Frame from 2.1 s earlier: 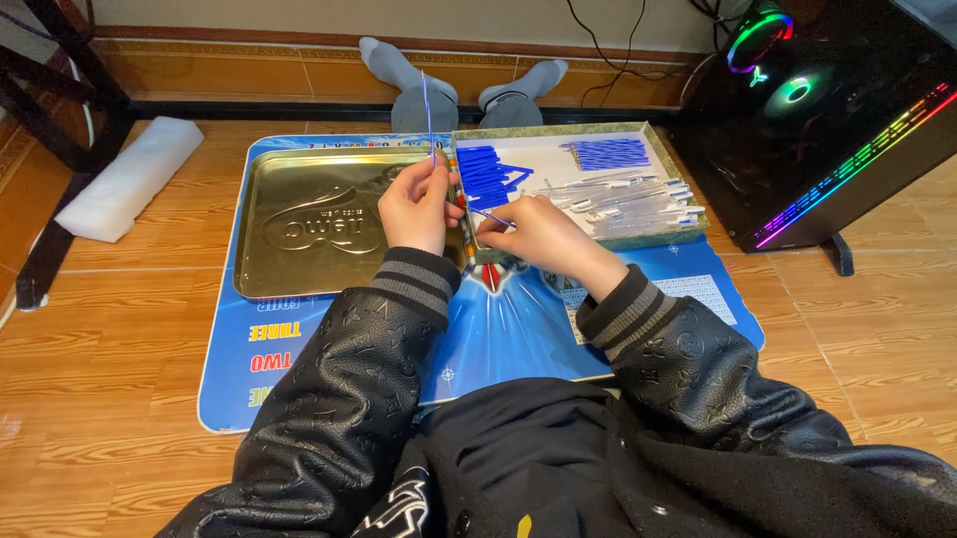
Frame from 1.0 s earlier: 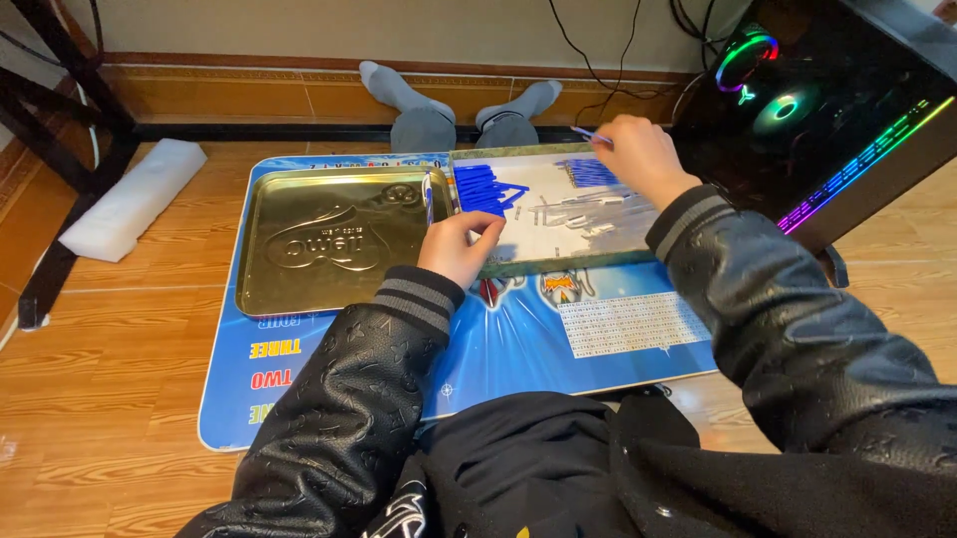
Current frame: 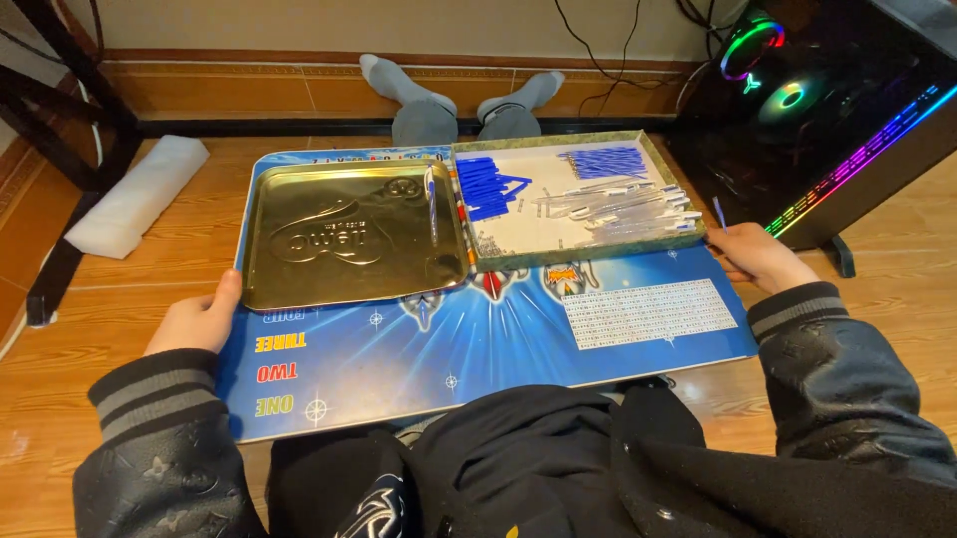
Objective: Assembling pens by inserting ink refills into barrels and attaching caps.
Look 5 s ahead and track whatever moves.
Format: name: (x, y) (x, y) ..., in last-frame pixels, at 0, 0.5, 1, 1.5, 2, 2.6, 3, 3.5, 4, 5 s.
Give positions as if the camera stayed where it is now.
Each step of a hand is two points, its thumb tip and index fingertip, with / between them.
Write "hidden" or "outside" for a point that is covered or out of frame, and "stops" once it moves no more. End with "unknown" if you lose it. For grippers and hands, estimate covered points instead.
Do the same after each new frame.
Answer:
blue ink refill: (725, 229) (744, 236) (784, 150) (625, 172) (603, 191) (601, 206) (619, 188) (564, 208) (551, 218) (565, 192)
clear pen barrel with white clip: (432, 205) (432, 205) (432, 205) (432, 205) (448, 194) (466, 175) (554, 207) (512, 238) (497, 215) (516, 220)
left hand: (230, 273)/(221, 307) (262, 264)/(248, 297) (394, 238)/(359, 224) (451, 244)/(442, 218) (454, 227)/(448, 217) (433, 192)/(441, 175) (525, 246)/(536, 214) (523, 221)/(534, 210) (502, 191)/(506, 183) (519, 206)/(505, 191)
right hand: (707, 229)/(711, 255) (726, 245)/(731, 266) (761, 151)/(727, 152) (619, 160)/(578, 175) (596, 176)/(561, 195) (582, 186)/(560, 184) (609, 172)/(589, 156) (546, 192)/(534, 174) (526, 202)/(514, 183) (546, 190)/(526, 196)

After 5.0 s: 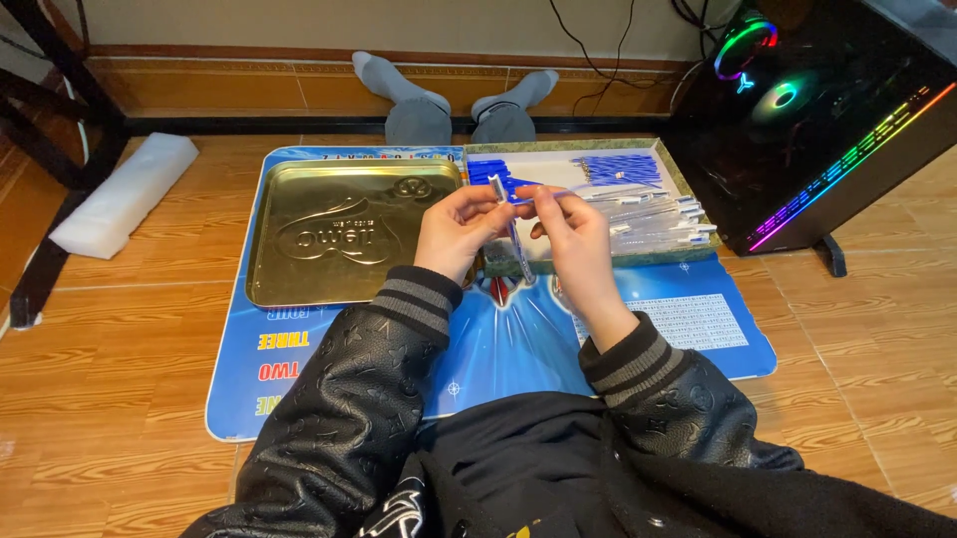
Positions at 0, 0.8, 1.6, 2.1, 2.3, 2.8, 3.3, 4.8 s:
blue ink refill: (559, 196) (588, 162) (551, 163) (519, 178) (530, 174) (580, 158) (644, 74) (653, 177)
clear pen barrel with white clip: (511, 224) (506, 245) (505, 242) (509, 243) (505, 228) (527, 184) (573, 84) hidden
left hand: (512, 209)/(499, 194) (525, 232)/(515, 215) (517, 218)/(523, 218) (516, 220)/(521, 214) (500, 206)/(497, 192) (474, 191)/(474, 185) (511, 222)/(516, 217) (505, 213)/(501, 204)
right hand: (540, 194)/(520, 200) (547, 163)/(537, 163) (527, 186)/(526, 178) (497, 199)/(500, 191) (504, 186)/(505, 182) (540, 169)/(516, 165) (579, 83)/(569, 72) (621, 174)/(613, 179)

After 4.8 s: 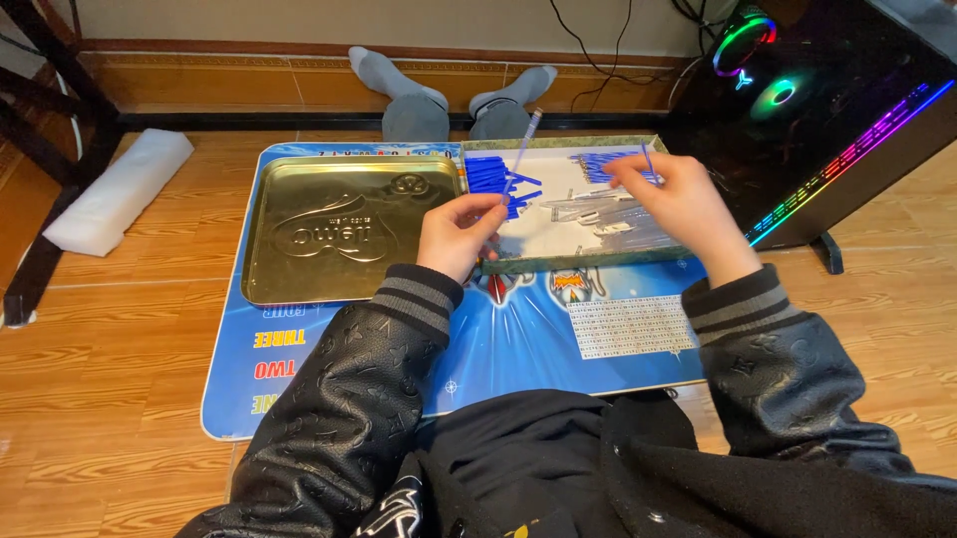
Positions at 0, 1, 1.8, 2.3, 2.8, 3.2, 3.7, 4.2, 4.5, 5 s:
blue ink refill: (653, 173) (522, 234) (515, 239) (557, 165) (613, 141) (615, 146) (617, 162) hidden hidden hidden
blue ink refill: (520, 155) (480, 142) (479, 142) (517, 171) (610, 156) (609, 157) (611, 164) hidden hidden hidden
left hand: (505, 209)/(500, 200) (473, 198)/(471, 192) (474, 197)/(470, 190) (501, 221)/(503, 208) (497, 223)/(507, 210) stops
right hand: (621, 170)/(613, 175) (500, 255)/(499, 256) (497, 263)/(494, 260) (520, 171)/(515, 162) (608, 151)/(604, 149) (611, 158)/(605, 156) (626, 171)/(621, 168) (614, 154)/(614, 151) (609, 161)/(615, 159) (620, 168)/(619, 166)

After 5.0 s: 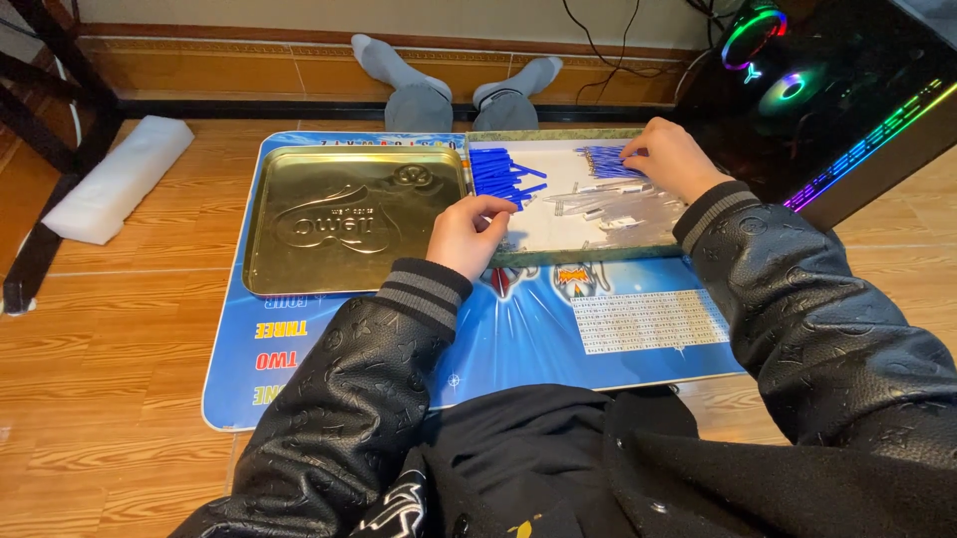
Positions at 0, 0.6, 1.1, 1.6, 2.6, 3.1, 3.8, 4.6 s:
clear pen barrel with white clip: hidden hidden (642, 197) (607, 157) (434, 185) (467, 176) (471, 195) (480, 223)
left hand: (502, 218)/(513, 209) (502, 218)/(513, 209) (500, 217)/(513, 209) (499, 211)/(511, 201) (430, 154)/(439, 164) (472, 177)/(468, 182) (482, 197)/(483, 169) (502, 216)/(501, 210)
right hand: (625, 161)/(624, 159) (640, 162)/(641, 160) (649, 202)/(650, 200) (614, 171)/(609, 153) (497, 242)/(494, 229) (495, 254)/(496, 244) (506, 218)/(503, 201) (519, 196)/(512, 194)

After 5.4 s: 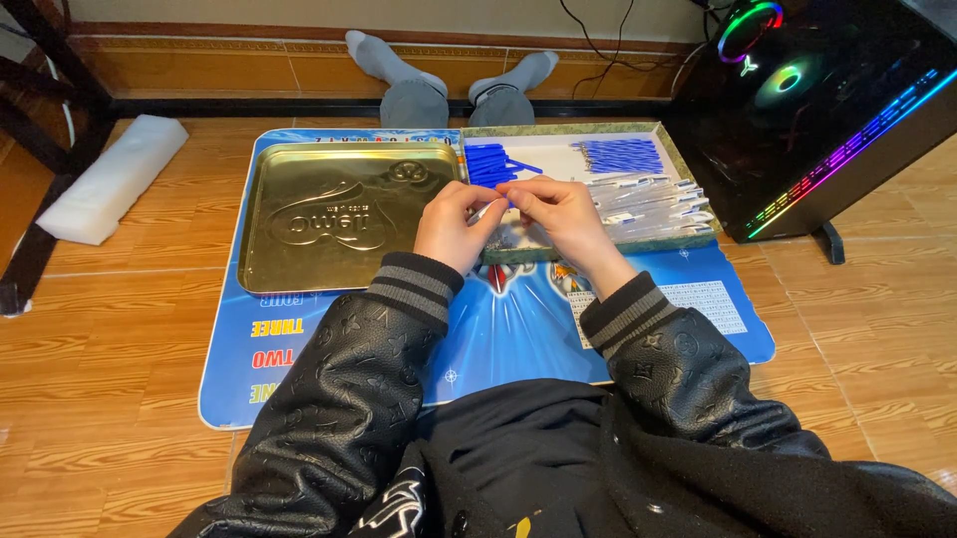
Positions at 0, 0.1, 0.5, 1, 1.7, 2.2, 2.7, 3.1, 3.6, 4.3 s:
clear pen barrel with white clip: (476, 215) (475, 215) (477, 217) (477, 216) (451, 190) (449, 186) (454, 192) (456, 194) (455, 193) (459, 202)
blue ink refill: hidden hidden hidden hidden hidden hidden hidden hidden (614, 150) (535, 183)
left hand: (503, 207)/(500, 200) (504, 207)/(501, 202) (506, 210)/(502, 202) (503, 208)/(503, 201) (473, 168)/(473, 156) (469, 165)/(466, 151) (478, 173)/(471, 159) (481, 174)/(476, 164) (481, 176)/(477, 168) (483, 184)/(482, 183)
right hand: (511, 192)/(504, 185) (510, 193)/(504, 184) (510, 193)/(502, 184) (514, 188)/(502, 181) (519, 182)/(502, 181) (518, 182)/(501, 182) (579, 141)/(578, 136) (601, 163)/(597, 151) (612, 157)/(602, 146) (511, 181)/(507, 175)

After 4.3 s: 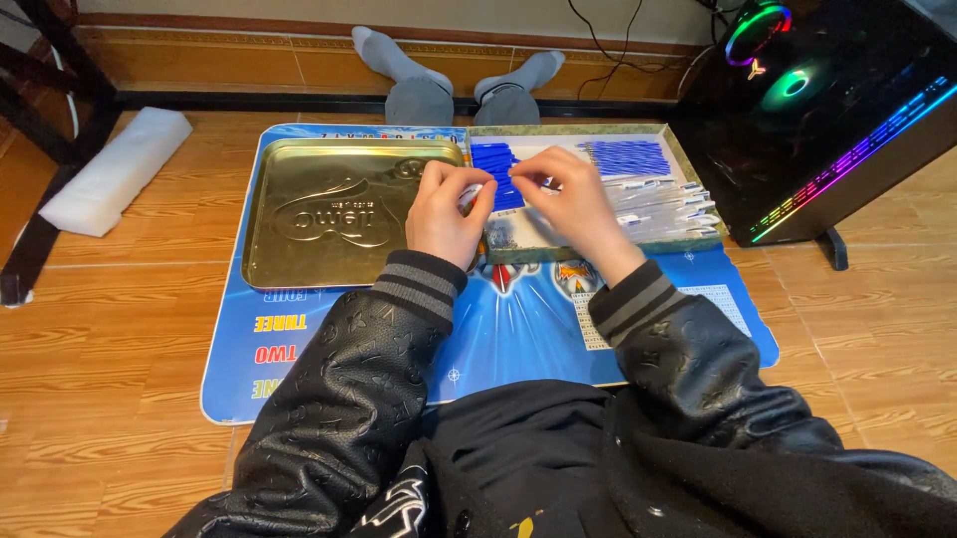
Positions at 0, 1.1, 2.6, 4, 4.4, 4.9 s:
blue ink refill: (541, 182) (526, 196) (522, 174) (511, 192) hidden hidden
left hand: (489, 183)/(488, 182) (490, 203)/(488, 204) (483, 193)/(479, 191) (496, 197)/(485, 189) stops
right hand: (517, 181)/(513, 175) (504, 200)/(502, 190) (567, 152)/(553, 151) (512, 196)/(508, 185) (498, 203)/(500, 190) (518, 151)/(516, 144)

